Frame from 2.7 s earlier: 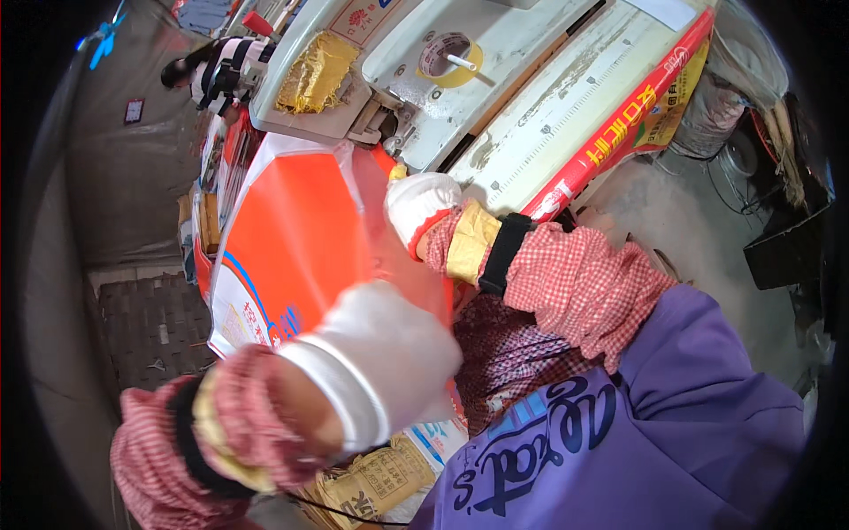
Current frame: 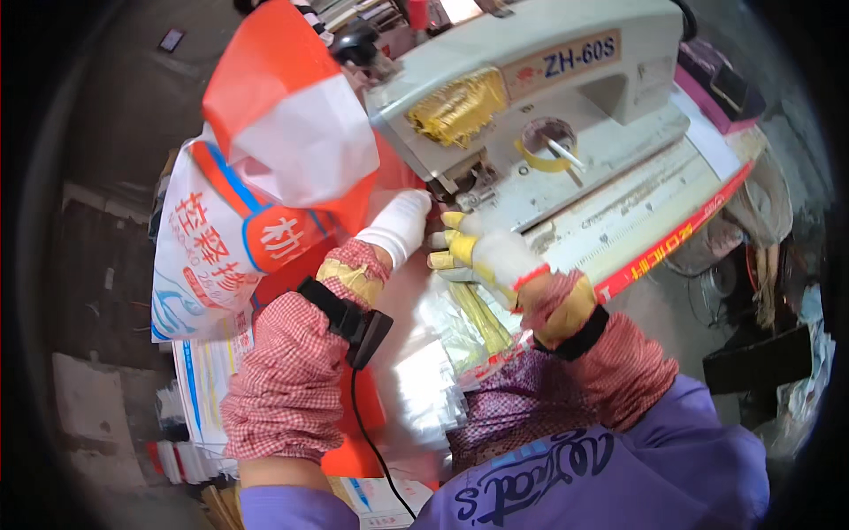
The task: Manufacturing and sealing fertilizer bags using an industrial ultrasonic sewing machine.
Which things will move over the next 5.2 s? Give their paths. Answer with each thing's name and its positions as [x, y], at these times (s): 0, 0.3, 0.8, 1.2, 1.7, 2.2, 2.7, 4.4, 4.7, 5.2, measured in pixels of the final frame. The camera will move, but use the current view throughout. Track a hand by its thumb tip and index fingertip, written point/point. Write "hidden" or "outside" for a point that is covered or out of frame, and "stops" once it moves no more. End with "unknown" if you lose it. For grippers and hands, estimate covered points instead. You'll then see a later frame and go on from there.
orange and white fertilizer bag with clear liner: [272, 185] [223, 235] [233, 287] [240, 341] [318, 375] [294, 404] [304, 423] [355, 419] [326, 462] [341, 442]
left hand: [435, 217]/[431, 219] [292, 379]/[292, 373] [233, 341]/[174, 264] [241, 376]/[237, 357] [226, 434]/[225, 419] [229, 427]/[231, 428] [283, 491]/[299, 473] outside outside/[387, 526] [420, 518]/[427, 507]
right hand: [451, 241]/[440, 222] [434, 254]/[415, 226] [388, 279]/[386, 272] [469, 290]/[466, 279] [369, 291]/[335, 243] [435, 236]/[437, 216] [398, 321]/[375, 295] [497, 429]/[471, 419] [384, 358]/[362, 332] [465, 368]/[438, 346]

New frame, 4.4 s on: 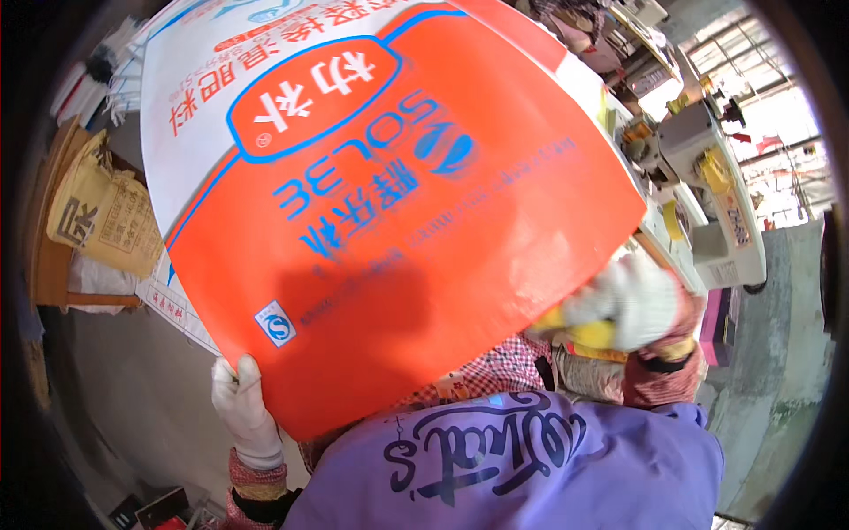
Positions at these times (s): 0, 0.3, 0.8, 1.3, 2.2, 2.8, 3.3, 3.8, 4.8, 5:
orange and white fertilizer bag with clear liner: [365, 166] [373, 152] [338, 168] [239, 263] [260, 271] [315, 282] stops
orange and white fertilizer bag with clear liner: [531, 40] [531, 40] [531, 40] [531, 40] [531, 40] [531, 40] [435, 50] [403, 45] [386, 41] [360, 43]
left hand: [247, 355]/[254, 352] [243, 342]/[252, 324] [295, 346]/[303, 338] [298, 381]/[301, 378] [307, 366]/[294, 364] [437, 104]/[446, 68] [508, 167]/[506, 162] [552, 199]/[530, 170] [565, 113]/[554, 105] outside
right hand: [591, 307]/[577, 279] [568, 161]/[563, 127] [544, 241]/[548, 204] [408, 277]/[397, 273] [424, 271]/[417, 257] [429, 294]/[422, 267] [589, 221]/[571, 221] [575, 159]/[568, 167] [561, 141]/[557, 144] [563, 195]/[559, 194]

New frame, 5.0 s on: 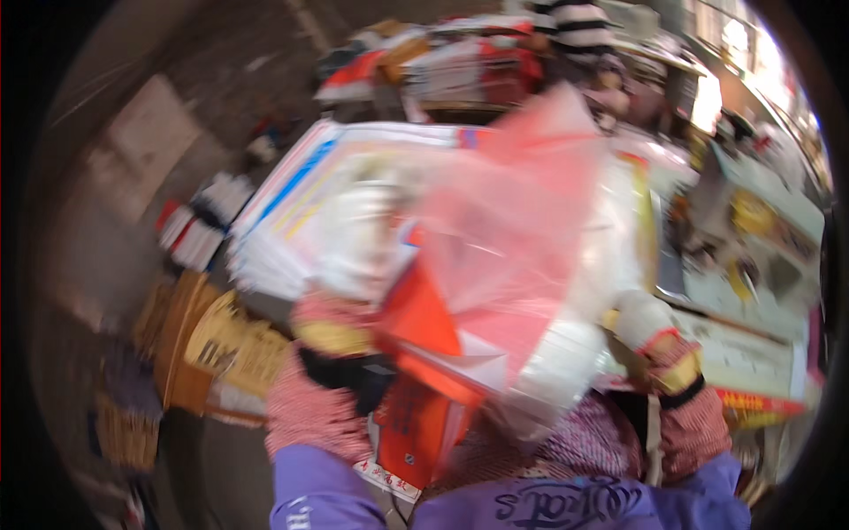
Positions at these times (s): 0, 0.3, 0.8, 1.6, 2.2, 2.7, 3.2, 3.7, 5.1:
orange and white fertilizer bag with clear liner: [418, 245] [455, 218] [441, 239] [426, 250] [416, 219] [434, 248] [449, 266] [449, 321] [512, 232]
left hand: [408, 198]/[407, 191] [474, 215]/[478, 208] [460, 391]/[463, 395] [587, 193]/[590, 196] outside [615, 43]/[600, 35] [628, 72]/[617, 61] [625, 153]/[621, 153] [647, 142]/[647, 134]
right hand: [617, 316]/[616, 314] [539, 289]/[525, 275] [614, 179]/[598, 181] [495, 246]/[495, 214] [500, 403]/[485, 398] [674, 291]/[690, 274] [624, 298]/[615, 297] [608, 309]/[606, 303] [649, 274]/[652, 259]

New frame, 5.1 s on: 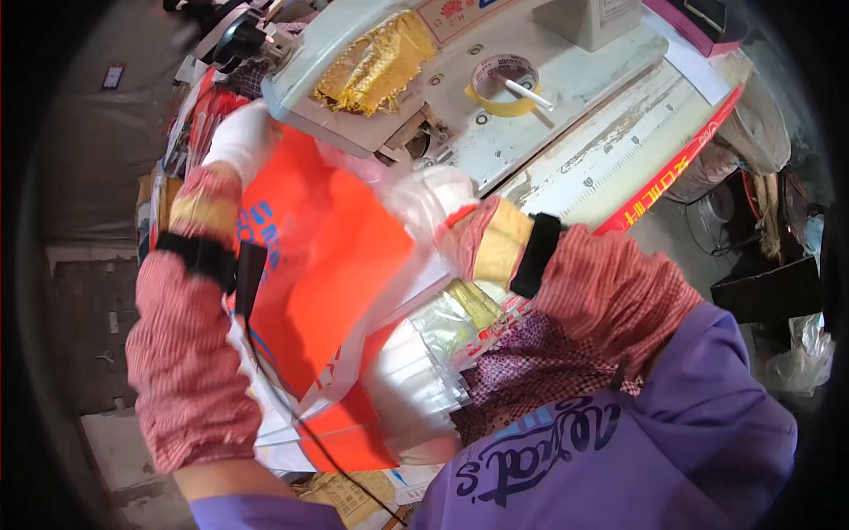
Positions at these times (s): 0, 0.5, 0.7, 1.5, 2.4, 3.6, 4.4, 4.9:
orange and white fertilizer bag with clear liner: [318, 285] [329, 242] [341, 312] [350, 309] [311, 267] [310, 299] [221, 232] [208, 299]
left hand: [274, 131]/[269, 123] [438, 431]/[465, 396] [398, 294]/[375, 287] [511, 488]/[499, 480] [518, 424]/[501, 414] [450, 442]/[444, 438] [353, 257]/[337, 254] [245, 368]/[197, 324]
right hand: [403, 224]/[395, 203] [414, 220]/[404, 206] [426, 223]/[421, 211] [419, 247]/[428, 240] [353, 224]/[355, 216] [439, 234]/[443, 231] [397, 264]/[376, 203] [322, 263]/[319, 255]

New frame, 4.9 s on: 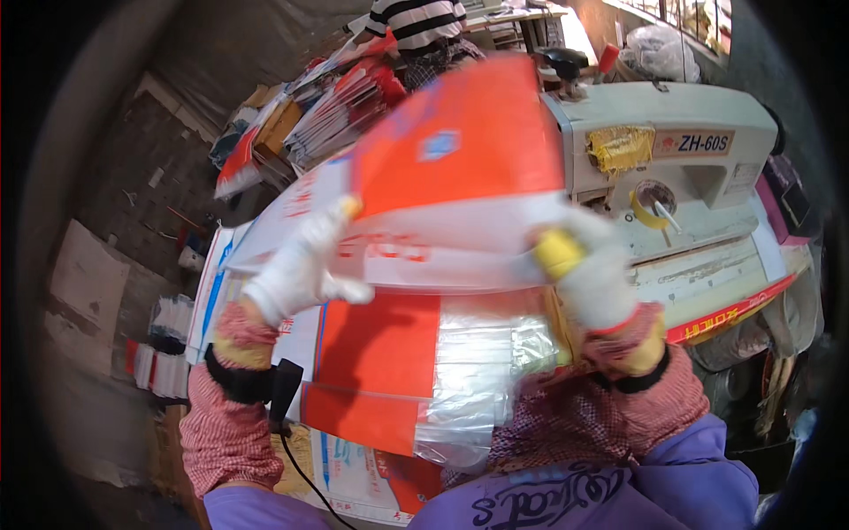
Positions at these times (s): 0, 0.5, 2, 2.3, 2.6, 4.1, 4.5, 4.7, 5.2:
orange and white fertilizer bag with clear liner: [405, 192] [371, 258] [370, 289] [354, 323] [342, 354] [357, 471] [371, 465] [388, 452] [399, 501]
left hand: [358, 275]/[353, 205] [307, 325]/[304, 323] [458, 174]/[455, 176] [407, 239]/[404, 225] [282, 422]/[266, 410] [462, 524]/[462, 527] [453, 524]/[459, 528] [460, 509]/[451, 512] [323, 438]/[329, 444]
right hand: [535, 234]/[529, 229] [517, 355]/[510, 351] [521, 298]/[508, 287] [459, 329]/[441, 310] [549, 411]/[525, 392] [458, 447]/[444, 445] [427, 410]/[424, 405] [431, 418]/[426, 412] [457, 430]/[443, 424]

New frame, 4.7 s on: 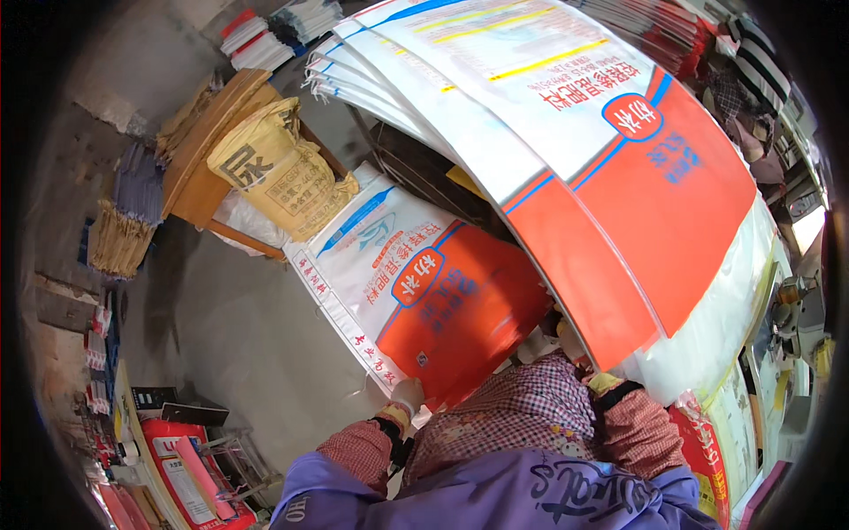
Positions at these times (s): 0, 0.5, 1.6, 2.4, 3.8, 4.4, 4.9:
orange and white fertilizer bag with clear liner: [424, 285] [517, 406] stops
orange and white fertilizer bag with clear liner: [630, 132] [630, 132] [630, 153] [624, 169] [598, 141] [572, 175] [584, 198]
left hand: [427, 394]/[415, 388] [463, 239]/[458, 250] [724, 339]/[722, 307] [604, 426]/[606, 415] unknown
right hand: [557, 321]/[554, 310] [603, 371]/[594, 351] [742, 299]/[719, 307] [756, 241]/[753, 237] [602, 277]/[593, 276] [748, 368]/[762, 354] [722, 361]/[722, 341]

